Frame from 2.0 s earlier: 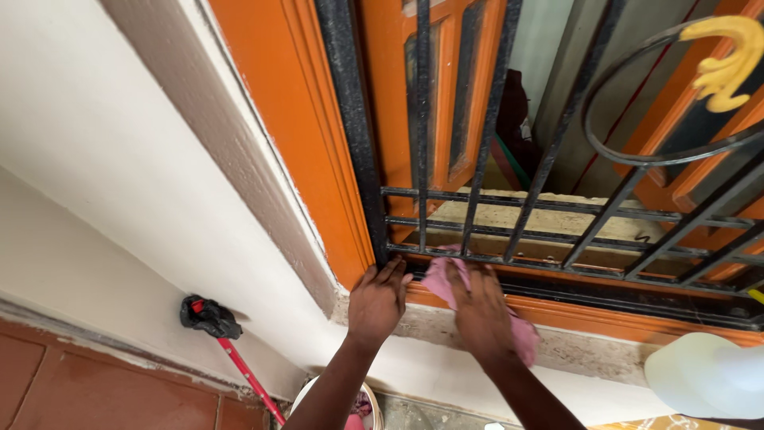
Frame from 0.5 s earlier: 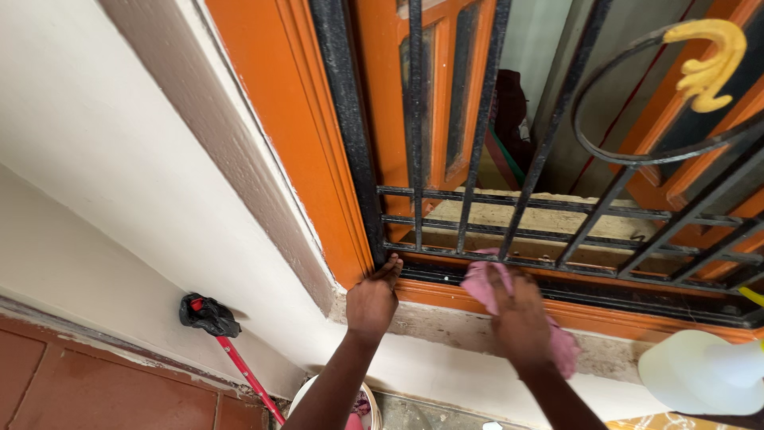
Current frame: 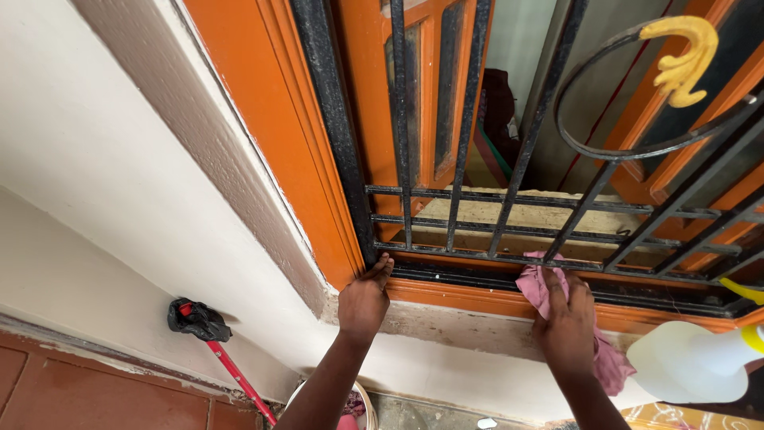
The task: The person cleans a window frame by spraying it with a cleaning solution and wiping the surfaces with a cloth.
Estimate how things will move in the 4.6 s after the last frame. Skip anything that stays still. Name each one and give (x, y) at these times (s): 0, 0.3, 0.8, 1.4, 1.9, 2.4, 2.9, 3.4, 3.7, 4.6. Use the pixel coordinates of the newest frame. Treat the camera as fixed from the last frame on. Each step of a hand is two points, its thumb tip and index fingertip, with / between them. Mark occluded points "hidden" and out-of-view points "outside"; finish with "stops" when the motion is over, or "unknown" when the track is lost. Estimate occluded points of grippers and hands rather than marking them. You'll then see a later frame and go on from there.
pink cloth: (571, 320) (510, 309) (479, 303) (592, 321) (468, 304) (555, 317) (572, 322) (528, 312) (596, 326) (452, 296)
right hand: (552, 312)/(549, 267) (494, 309)/(483, 258) (465, 306)/(452, 260) (573, 309)/(572, 272) (453, 308)/(443, 259) (535, 316)/(528, 268) (550, 315)/(552, 271) (507, 314)/(497, 266) (579, 311)/(575, 274) (433, 296)/(423, 255)

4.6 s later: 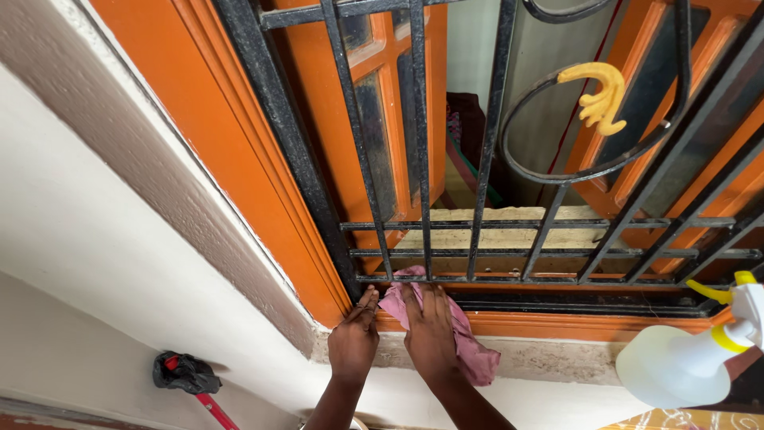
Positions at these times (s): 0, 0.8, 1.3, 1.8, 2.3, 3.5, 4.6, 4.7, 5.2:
pink cloth: (438, 322) (569, 334) (435, 323) (408, 322) (450, 326) (429, 319) (470, 329) (447, 327) (388, 302)
left hand: (366, 314)/(376, 298) (367, 309)/(365, 294) (327, 289)/(304, 258) (339, 290)/(311, 263) (350, 288)/(314, 264) (342, 292)/(317, 266) (340, 293)/(319, 266) (338, 293)/(320, 266) (318, 300)/(312, 262)
right hand: (420, 324)/(406, 283) (543, 323)/(534, 284) (417, 325)/(402, 281) (363, 306)/(372, 281) (418, 317)/(414, 285) (378, 309)/(375, 280) (427, 308)/(417, 283) (402, 308)/(394, 283) (374, 308)/(359, 270)

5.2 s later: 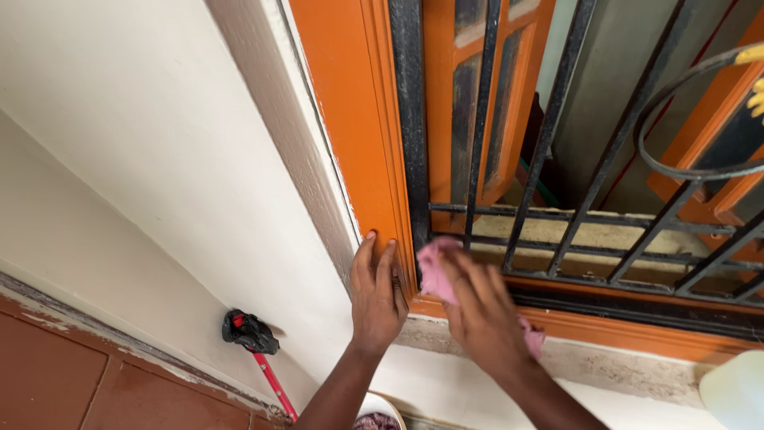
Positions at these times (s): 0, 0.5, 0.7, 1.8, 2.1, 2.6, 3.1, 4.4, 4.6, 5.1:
pink cloth: (466, 290) (470, 261) (479, 303) (444, 283) (451, 294) (466, 326) (443, 301) (461, 318) (440, 289) (432, 270)
left hand: (389, 279)/(390, 240) (383, 260)/(383, 221) (388, 255)/(383, 222) (389, 255)/(383, 222) (393, 256)/(385, 224) (389, 254)/(384, 220) stops
right hand: (448, 295)/(439, 254) (431, 264)/(413, 228) (431, 305)/(418, 277) (418, 286)/(416, 249) (428, 293)/(420, 260) (420, 319)/(422, 286) (412, 290)/(414, 251) (420, 309)/(416, 279) (414, 278)/(416, 237) (410, 269)/(412, 235)

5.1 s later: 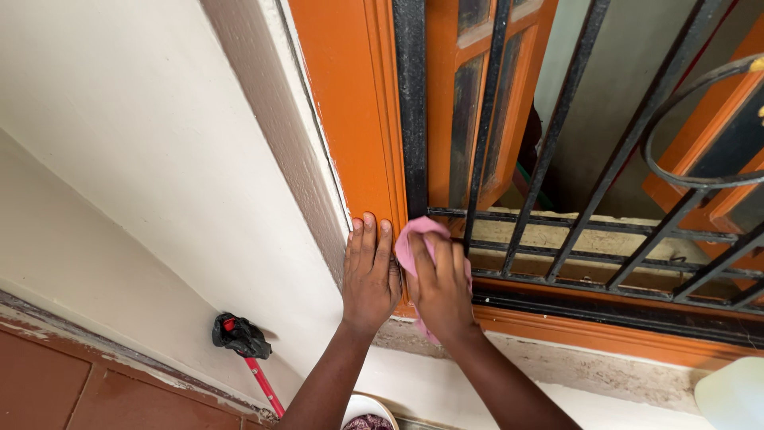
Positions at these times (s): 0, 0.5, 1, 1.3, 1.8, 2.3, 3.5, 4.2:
pink cloth: (433, 269) (466, 319) (445, 284) (437, 257) (460, 312) (439, 288) (473, 321) (588, 358)
left hand: (389, 258)/(384, 222) (390, 259)/(384, 224) (392, 256)/(385, 222) (390, 258)/(384, 223) (389, 262)/(384, 227) (388, 259)/(384, 223) (422, 264)/(391, 233) (472, 310)/(462, 271)
right hand: (412, 268)/(413, 233) (428, 318)/(421, 287) (416, 280)/(417, 238) (415, 256)/(415, 219) (425, 315)/(421, 281) (414, 268)/(419, 228) (436, 319)/(427, 292) (537, 350)/(528, 306)

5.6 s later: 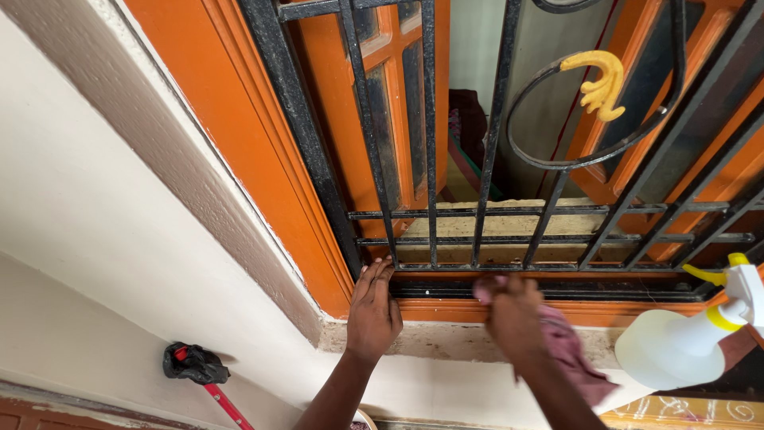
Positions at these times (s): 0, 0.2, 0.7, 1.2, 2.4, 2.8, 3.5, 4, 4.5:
pink cloth: (549, 337) (479, 325) (521, 324) (526, 340) (519, 331) (572, 335) (602, 344) (612, 344) (568, 343)
left hand: (386, 298)/(388, 266) (388, 298)/(390, 266) (390, 294)/(391, 267) (389, 294)/(389, 266) (415, 297)/(386, 268) (418, 296)/(386, 269) (521, 287)/(521, 256) (522, 289)/(521, 254) (499, 285)/(517, 253)
right hand: (499, 315)/(493, 296) (441, 312)/(421, 293) (482, 310)/(466, 287) (486, 325)/(478, 296) (482, 320)/(471, 286) (537, 317)/(522, 288) (553, 313)/(554, 283) (561, 316)/(561, 288) (526, 318)/(522, 292)

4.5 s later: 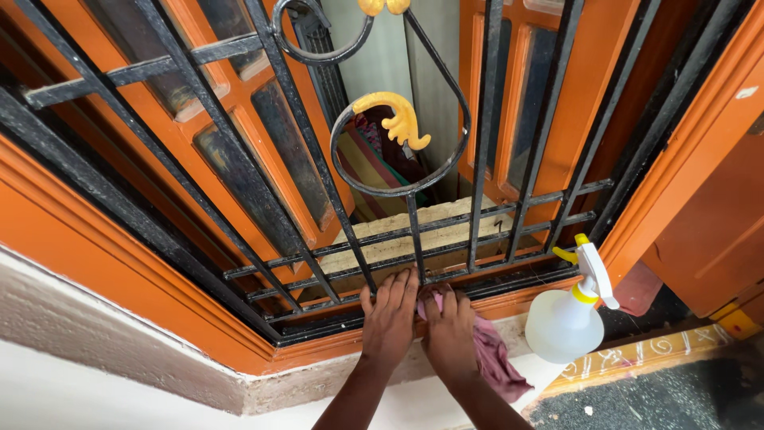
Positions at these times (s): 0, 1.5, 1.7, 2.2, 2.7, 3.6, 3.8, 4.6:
pink cloth: (476, 343) (488, 339) (467, 342) (484, 338) (511, 321) (527, 310) (543, 307) (476, 320)
white and yellow spray bottle: (569, 314) (569, 314) (569, 314) (569, 314) (566, 313) (621, 388) (614, 389) (613, 391)
left hand: (402, 303)/(412, 269) (463, 344)/(444, 298) (473, 348)/(451, 282) (499, 319)/(483, 280) (528, 298)/(522, 265) (532, 282)/(541, 256) (562, 290)/(544, 250) (484, 314)/(486, 262)
right hand: (437, 327)/(430, 302) (470, 306)/(477, 277) (464, 296)/(476, 274) (637, 340)/(663, 329) (544, 285)/(563, 237) (589, 340)/(586, 324) (585, 346)/(585, 328) (585, 348)/(582, 339)

